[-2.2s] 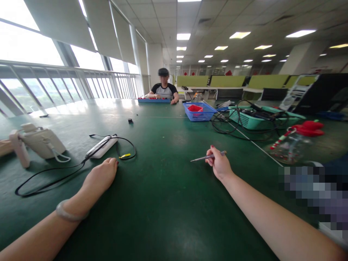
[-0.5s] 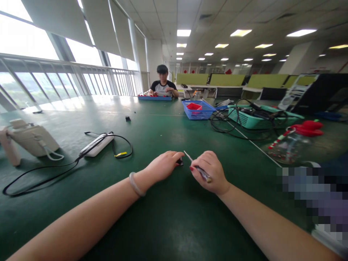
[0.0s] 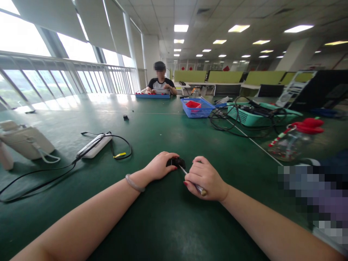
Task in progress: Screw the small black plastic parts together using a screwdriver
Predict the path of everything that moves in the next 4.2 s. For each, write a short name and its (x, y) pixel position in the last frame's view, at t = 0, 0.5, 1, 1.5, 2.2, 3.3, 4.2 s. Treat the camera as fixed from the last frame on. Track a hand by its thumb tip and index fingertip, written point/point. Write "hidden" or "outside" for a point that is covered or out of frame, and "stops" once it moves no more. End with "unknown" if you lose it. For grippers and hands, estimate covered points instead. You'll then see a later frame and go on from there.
silver screwdriver: (194, 182) (188, 182) (196, 170) (201, 160) (204, 167) (198, 173) (200, 167)
small black plastic insert: (181, 162) (181, 162) (184, 161) (194, 154) stops
right hand: (187, 181)/(188, 183) (183, 182)/(185, 184) (190, 168)/(190, 170) (195, 158)/(195, 166) (196, 160)/(197, 173) (189, 175)/(190, 176) (191, 163)/(192, 170)

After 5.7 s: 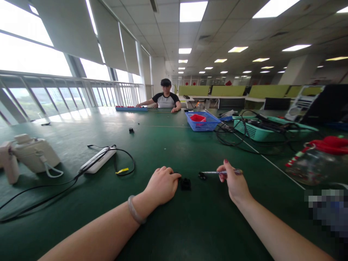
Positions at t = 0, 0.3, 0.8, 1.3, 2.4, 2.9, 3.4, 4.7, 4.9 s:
silver screwdriver: (222, 173) (221, 176) (225, 177) (213, 184) hidden hidden (249, 161) (205, 188) (205, 188)
black plastic housing: (186, 185) (186, 185) (183, 188) (186, 194) (144, 197) (132, 194) (119, 189) (105, 187) (105, 187)
small black plastic insert: (202, 176) (205, 185) (202, 191) (193, 196) hidden hidden hidden (102, 168) (103, 171)
left hand: (178, 178)/(182, 176) (183, 180)/(184, 177) (189, 197)/(193, 182) (194, 204)/(198, 187) (148, 201)/(152, 195) (137, 197)/(141, 190) (125, 191)/(129, 186) (100, 171)/(103, 163) (101, 174)/(104, 166)
right hand: (224, 161)/(218, 172) (225, 161)/(220, 175) (226, 161)/(223, 176) (218, 164)/(214, 181) unknown

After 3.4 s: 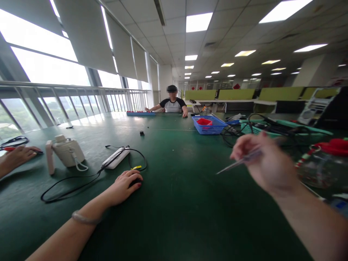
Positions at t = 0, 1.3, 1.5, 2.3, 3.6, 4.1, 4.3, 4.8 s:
silver screwdriver: (248, 157) (210, 183) stops
black plastic housing: (135, 182) (124, 180) stops
small black plastic insert: hidden (120, 164) (121, 167) (124, 175) (124, 174) (125, 175) (127, 175) hidden
left hand: (140, 184)/(143, 181) (121, 166)/(122, 160) (121, 168)/(122, 162) (125, 178)/(130, 171) (127, 178)/(128, 166) (127, 180)/(129, 170) stops
right hand: (241, 142)/(227, 152) (213, 165)/(209, 181) stops

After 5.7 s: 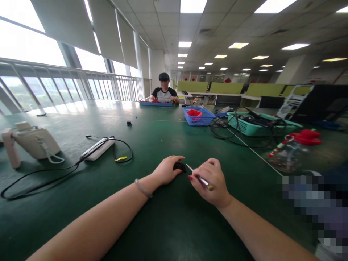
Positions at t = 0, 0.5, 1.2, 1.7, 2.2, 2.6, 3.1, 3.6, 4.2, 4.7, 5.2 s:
silver screwdriver: (200, 178) (191, 186) (190, 185) (191, 184) (192, 182) (192, 184) (195, 176) (203, 168) (203, 169) (203, 170) (198, 173)
small black plastic insert: hidden (181, 166) (180, 166) (180, 165) (180, 165) (180, 165) (183, 162) (186, 160) stops
right hand: (191, 175)/(193, 179) (181, 186)/(186, 187) (182, 182)/(185, 185) (184, 180)/(185, 184) (185, 179)/(186, 182) (184, 180)/(186, 184) (188, 172)/(188, 177) (197, 163)/(197, 170) (196, 162)/(197, 173) (195, 162)/(195, 173) (190, 170)/(192, 178)

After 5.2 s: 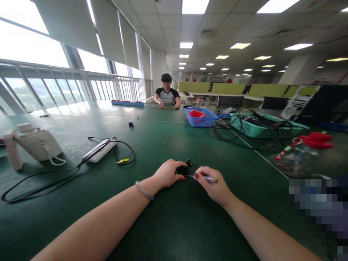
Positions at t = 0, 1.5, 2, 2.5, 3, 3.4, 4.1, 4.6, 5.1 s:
silver screwdriver: (203, 178) (200, 184) (201, 174) (201, 172) (210, 166) (207, 161) (203, 166) stops
black plastic housing: (183, 171) (182, 171) (182, 171) (183, 171) (182, 171) (182, 173) (183, 170) (177, 166) hidden
small black plastic insert: (189, 163) (189, 163) (189, 163) (189, 163) (189, 163) (189, 163) (190, 163) (186, 164) (181, 169)
left hand: (185, 179)/(186, 165) (185, 178)/(186, 165) (185, 177)/(186, 165) (186, 176)/(188, 165) (185, 169)/(186, 156) (179, 164)/(182, 161) (187, 172)/(188, 164) (181, 167)/(180, 160) (186, 173)/(185, 167)
right hand: (194, 174)/(196, 182) (196, 182)/(194, 183) (197, 174)/(194, 174) (196, 171)/(194, 174) (205, 168)/(202, 164) (204, 165)/(201, 159) (201, 165)/(198, 166) (198, 166)/(196, 169) (203, 163)/(200, 167)

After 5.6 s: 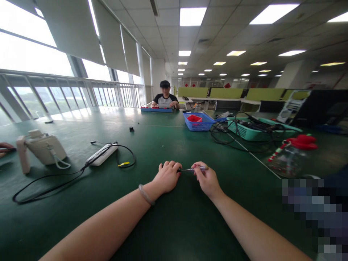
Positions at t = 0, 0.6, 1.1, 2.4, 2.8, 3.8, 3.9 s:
small black plastic insert: (179, 170) (135, 174) (110, 156) (104, 171) (106, 172) (109, 175) (109, 176)
left hand: (180, 172)/(182, 169) (136, 177)/(138, 173) (116, 160)/(114, 155) (110, 174)/(112, 169) (109, 172)/(113, 167) (107, 175)/(111, 171) (106, 176)/(110, 171)

